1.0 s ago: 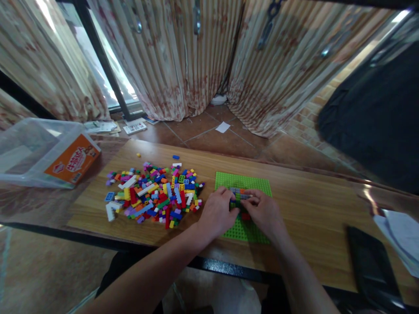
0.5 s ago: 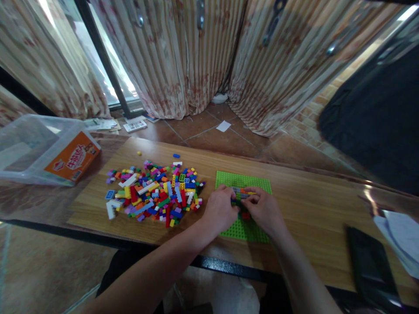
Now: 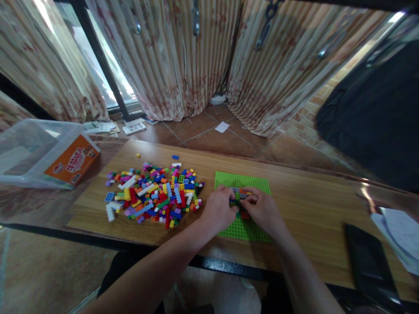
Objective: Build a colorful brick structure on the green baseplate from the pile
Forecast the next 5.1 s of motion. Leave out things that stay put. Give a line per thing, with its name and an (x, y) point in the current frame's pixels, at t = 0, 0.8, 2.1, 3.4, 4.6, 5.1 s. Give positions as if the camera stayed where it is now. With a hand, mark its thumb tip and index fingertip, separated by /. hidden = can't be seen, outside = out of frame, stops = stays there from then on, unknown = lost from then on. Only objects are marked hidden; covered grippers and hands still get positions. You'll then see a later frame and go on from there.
left hand: (235, 209)/(234, 202) (233, 210)/(240, 191) (231, 201)/(234, 191) (232, 204)/(235, 200) (220, 187)/(223, 178) (192, 175)/(197, 171)
right hand: (241, 200)/(239, 192) (255, 190)/(255, 184) (243, 194)/(242, 196) (243, 196)/(241, 194) (249, 192)/(249, 192) (238, 200)/(237, 192)

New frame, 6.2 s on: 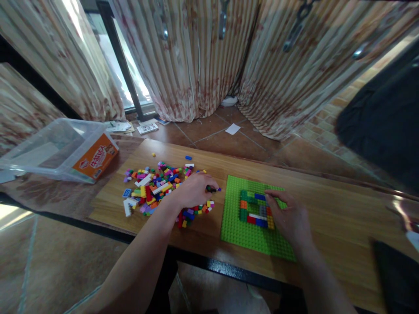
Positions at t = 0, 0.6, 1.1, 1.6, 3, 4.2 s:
small yellow brick: hidden hidden hidden hidden (235, 197) (249, 207)
left hand: (209, 193)/(220, 193) (209, 189)/(218, 193) (201, 188)/(212, 187) (208, 188)/(215, 190) (237, 192)/(237, 190) (242, 201)/(244, 201)
right hand: (267, 196)/(264, 195) (265, 197)/(261, 196) (261, 198)/(258, 197) (260, 199)/(256, 198) (251, 205)/(252, 192) (248, 213)/(248, 203)

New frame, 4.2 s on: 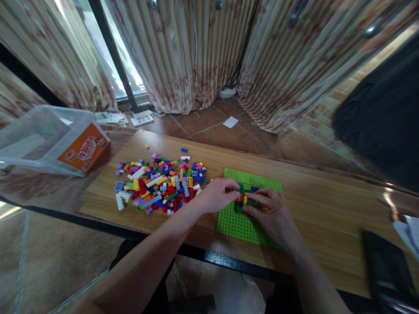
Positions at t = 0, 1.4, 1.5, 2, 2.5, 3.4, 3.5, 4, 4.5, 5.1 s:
left hand: (238, 194)/(241, 194) (238, 196)/(241, 194) (238, 196)/(241, 194) (238, 196)/(240, 194) (237, 196)/(240, 195) (237, 198)/(241, 194) (237, 197)/(240, 194) (244, 205)/(241, 190) (243, 204)/(241, 188) (241, 199)/(241, 188)
right hand: (244, 205)/(244, 196) (250, 198)/(246, 195) (250, 198)/(246, 195) (246, 197)/(245, 196) (246, 197)/(244, 197) (248, 199)/(244, 198) (253, 198)/(249, 197) (252, 195)/(258, 190) (249, 196)/(256, 189) (247, 194)/(256, 189)

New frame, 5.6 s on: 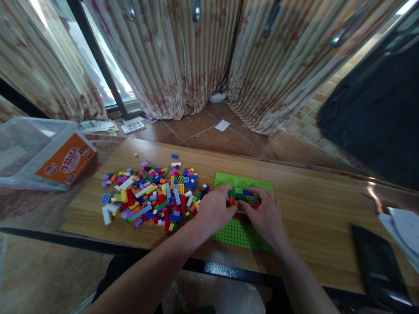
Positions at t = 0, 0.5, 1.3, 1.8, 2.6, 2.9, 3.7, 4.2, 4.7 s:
dark blue brick: (191, 185) (191, 185) (191, 185) (188, 180) (217, 183) (238, 195) (242, 202) stops
left hand: (233, 206)/(232, 192) (232, 205)/(231, 192) (231, 200)/(232, 192) (186, 186)/(194, 184) (217, 188)/(221, 186) (234, 199)/(241, 196) (231, 198)/(238, 190) (231, 198)/(238, 192) (234, 201)/(239, 197)
right hand: (242, 200)/(248, 191) (241, 201)/(248, 190) (244, 198)/(250, 190) (243, 199)/(247, 192) (258, 191)/(255, 187) (242, 201)/(238, 191) (247, 204)/(244, 199) (246, 203)/(244, 198) (244, 204)/(240, 198)

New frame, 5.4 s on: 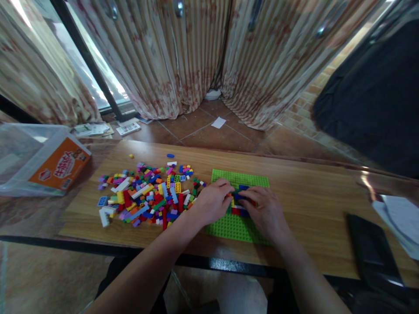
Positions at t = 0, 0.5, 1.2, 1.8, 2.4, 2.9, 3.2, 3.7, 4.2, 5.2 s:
left hand: (230, 197)/(235, 194) (230, 197)/(236, 194) (240, 213)/(240, 198) (240, 214)/(238, 198) (242, 216)/(239, 199) (242, 215)/(237, 195) (245, 216)/(237, 196) (250, 218)/(238, 197) (201, 185)/(211, 182) (189, 182)/(198, 181)
right hand: (241, 199)/(236, 196) (243, 197)/(240, 193) (247, 192)/(248, 195) (246, 193)/(246, 193) (246, 195)/(246, 193) (246, 197)/(246, 192) (245, 198)/(246, 192) (246, 198)/(246, 192) (246, 197)/(247, 191) (246, 192)/(244, 191)

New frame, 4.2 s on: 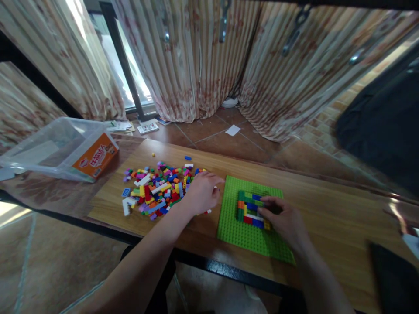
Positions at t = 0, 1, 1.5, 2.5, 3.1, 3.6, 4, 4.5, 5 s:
left hand: (215, 189)/(225, 187) (204, 184)/(212, 185) (210, 180)/(214, 179) (236, 200)/(241, 196) (235, 201)/(239, 198) (234, 202)/(239, 199) (235, 202)/(240, 201) (238, 208)/(245, 207) (237, 209)/(243, 208)
right hand: (259, 207)/(260, 201) (260, 201)/(257, 201) (262, 200)/(259, 200) (253, 202)/(250, 201) (249, 201)/(246, 201) (248, 201)/(245, 201) (251, 201)/(248, 199) stops

